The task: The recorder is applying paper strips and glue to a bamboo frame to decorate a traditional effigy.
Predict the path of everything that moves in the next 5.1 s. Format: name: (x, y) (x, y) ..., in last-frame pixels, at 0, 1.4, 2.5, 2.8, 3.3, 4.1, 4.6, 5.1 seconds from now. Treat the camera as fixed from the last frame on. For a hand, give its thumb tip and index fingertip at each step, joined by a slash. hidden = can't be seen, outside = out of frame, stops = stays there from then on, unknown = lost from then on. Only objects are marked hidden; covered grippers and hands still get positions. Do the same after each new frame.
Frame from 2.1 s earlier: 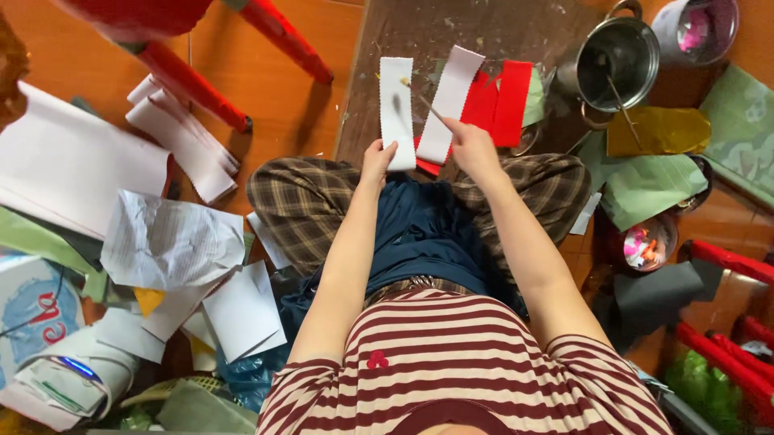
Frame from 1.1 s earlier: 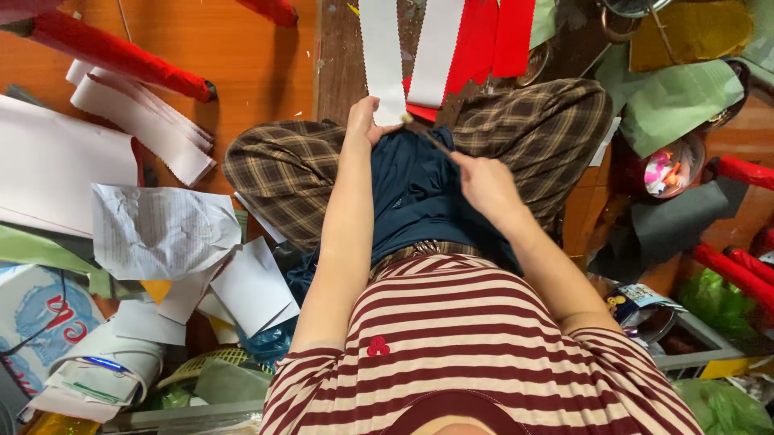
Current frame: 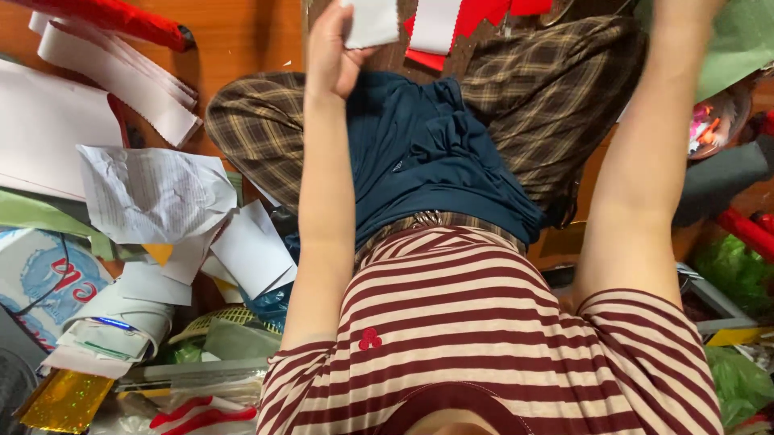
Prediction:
red-and-white serrated paper strip: (373, 21) outside outside outside outside hidden hidden hidden
left hand: (347, 11)/(367, 3) outside outside unknown
right hand: (510, 15)/outside (349, 57)/(350, 42) unknown

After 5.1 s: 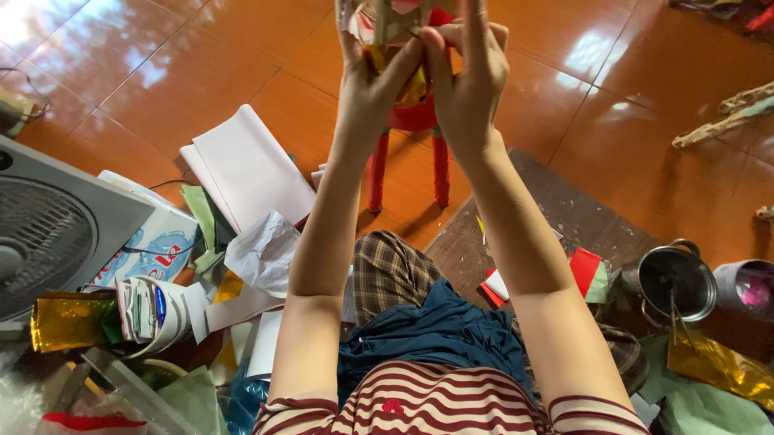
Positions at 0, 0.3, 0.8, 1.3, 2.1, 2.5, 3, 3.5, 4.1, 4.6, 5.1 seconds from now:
red-and-white serrated paper strip: (438, 19) (407, 25) (363, 34) (362, 19) (363, 29) (354, 21) (444, 55) (450, 65) (442, 64) stops
left hand: (412, 45)/outside (410, 50)/outside (353, 33)/outside (374, 27)/outside (391, 21)/outside (367, 21)/outside (322, 67)/(337, 33) (443, 37)/outside (412, 14)/outside (412, 11)/outside (346, 132)/(336, 123)
right hand: (427, 32)/outside (431, 11)/outside (436, 11)/outside (429, 13)/outside outside unknown

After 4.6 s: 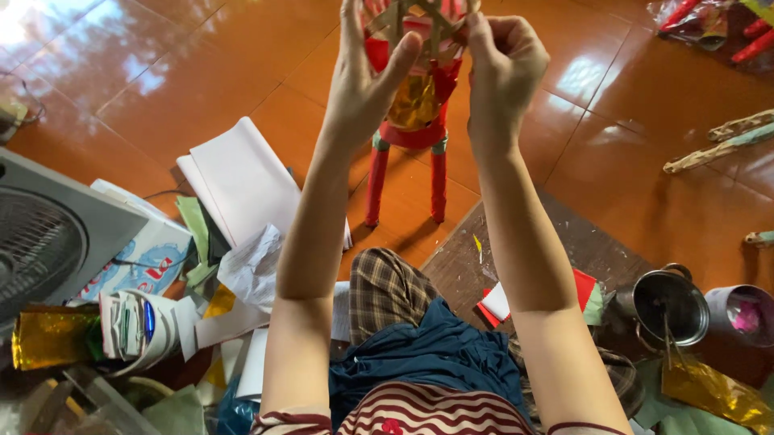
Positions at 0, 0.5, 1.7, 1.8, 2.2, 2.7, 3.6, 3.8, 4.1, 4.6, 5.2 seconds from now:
bundle of white paper strips: (346, 236) (346, 236) (336, 219) (339, 207) (306, 275) (263, 367) (257, 352) stops
red paper horse effigy on bamboo frame: (414, 115) (414, 115) (414, 115) (414, 115) (414, 115) (414, 115) (414, 115) (414, 115) (414, 115) (386, 134) (286, 188)
large folded white paper sheets: (239, 185) (239, 185) (239, 185) (239, 185) (239, 185) (239, 185) (197, 197) (199, 205) (182, 210) stops
left hand: (414, 41)/outside (343, 151)/(333, 142) (341, 234)/(330, 236) (347, 231)/(335, 230) (310, 292)/(292, 271) (273, 376)/(239, 359) (297, 236)/(295, 227) (300, 239)/(294, 231) (377, 288)/(374, 287) (377, 297)/(377, 297) (299, 269)/(269, 253)
right hand: (472, 17)/(468, 31) (536, 106)/(530, 129) (491, 313)/(486, 307) (489, 313)/(484, 308) (468, 300)/(464, 293) (349, 346)/(346, 337) (364, 313)/(360, 308) (363, 317)/(360, 312) (389, 245)/(387, 246) (365, 172)/(378, 166) (396, 196)/(385, 181)

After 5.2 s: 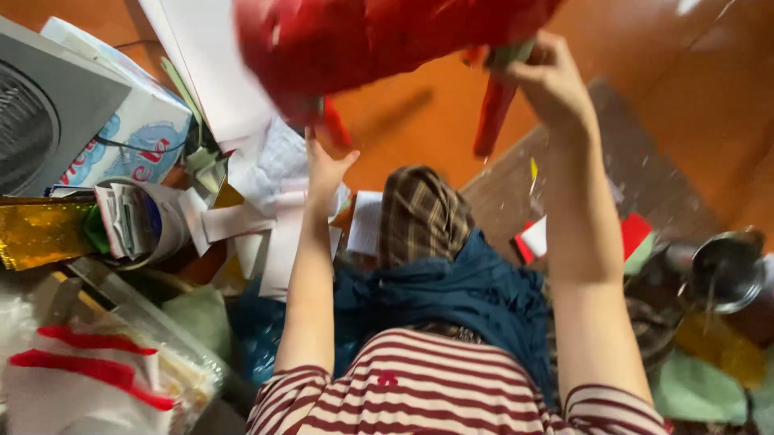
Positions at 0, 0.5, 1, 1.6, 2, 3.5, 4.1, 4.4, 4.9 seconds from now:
wooden glue brush: (723, 292) (723, 292) (723, 292) (723, 292) (723, 292) (577, 201) (528, 246) (527, 264) (546, 181)
red-and-white serrated paper strip: (537, 237) (537, 237) (537, 237) (537, 237) (596, 216) (555, 193) (535, 193) stops
red paper horse effigy on bamboo frame: (375, 42) (333, 81) (328, 69) (403, 48) stops
left hand: (349, 149)/(317, 125) (367, 160)/(361, 149) (355, 165)/(356, 158) (518, 197)/(518, 195) (518, 224)/(514, 206) (507, 205)/(506, 212) (483, 219)/(488, 221) (487, 211)/(494, 216) (484, 220)/(490, 226)

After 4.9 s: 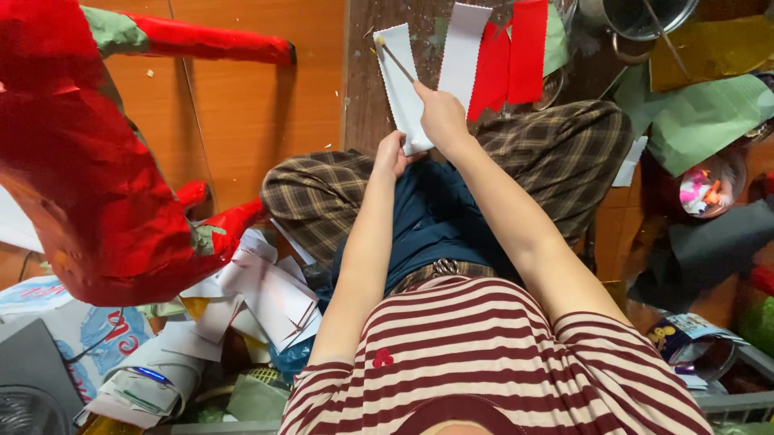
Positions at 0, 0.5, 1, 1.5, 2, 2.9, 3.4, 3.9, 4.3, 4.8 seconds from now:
wooden glue brush: (398, 63) (423, 61) (624, 15) (645, 37) stops
red-and-white serrated paper strip: (403, 88) (399, 88) (401, 94) (402, 127) (226, 180) (69, 66) (60, 95) (66, 107) hidden hidden
short red-and-white paper strip: (527, 51) (527, 51) (527, 51) (527, 51) (527, 51) (527, 51) (527, 51) (527, 51) (527, 51) (539, 35)
left hand: (406, 131)/(418, 128) (402, 147)/(412, 127) (411, 138)/(413, 128) (391, 154)/(390, 130) (110, 208)/(114, 205) outside outside outside/(4, 48) (50, 223)/(51, 205) (425, 132)/(434, 126)
right hand: (432, 104)/(418, 80) (447, 108)/(433, 85) (602, 38)/(597, 39) (459, 91)/(443, 88) (257, 100)/(252, 102) (92, 61)/(115, 69) (95, 84)/(58, 34) (120, 108)/(68, 35) (420, 81)/(422, 54) (508, 75)/(547, 49)

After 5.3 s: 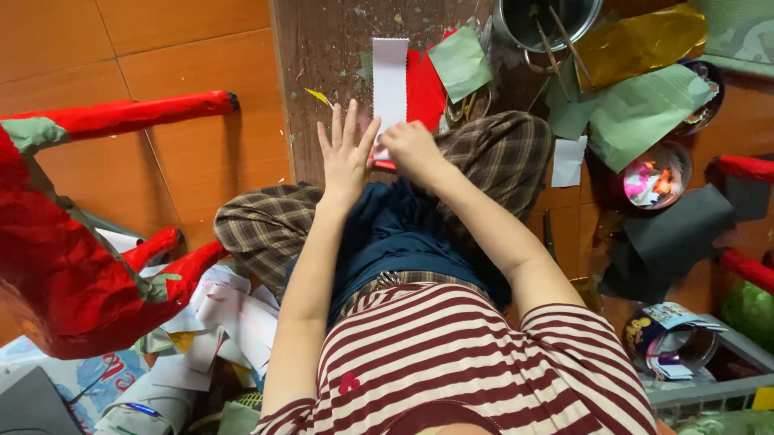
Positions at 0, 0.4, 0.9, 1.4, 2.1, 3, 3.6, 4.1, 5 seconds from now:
wooden glue brush: (551, 58) (544, 37) (520, 56) (320, 126) (362, 182) (344, 136) (494, 43) (519, 55) (519, 55)
short red-and-white paper strip: (382, 147) (347, 127) (343, 136) (342, 133) (344, 130) (342, 134) (340, 144) (339, 133) (54, 184)
left hand: (373, 154)/(369, 118) (350, 154)/(351, 140) (347, 151)/(347, 140) (342, 150)/(347, 143) (343, 149)/(351, 146) (343, 151)/(355, 147) (334, 153)/(349, 149) (327, 139)/(346, 132) outside
right hand: (397, 140)/(390, 135) (552, 53)/(553, 52) (512, 71)/(501, 62) (364, 151)/(351, 133) (404, 201)/(396, 192) (387, 157)/(370, 140) (501, 59)/(494, 55) (357, 152)/(351, 145) (69, 125)/(62, 128)

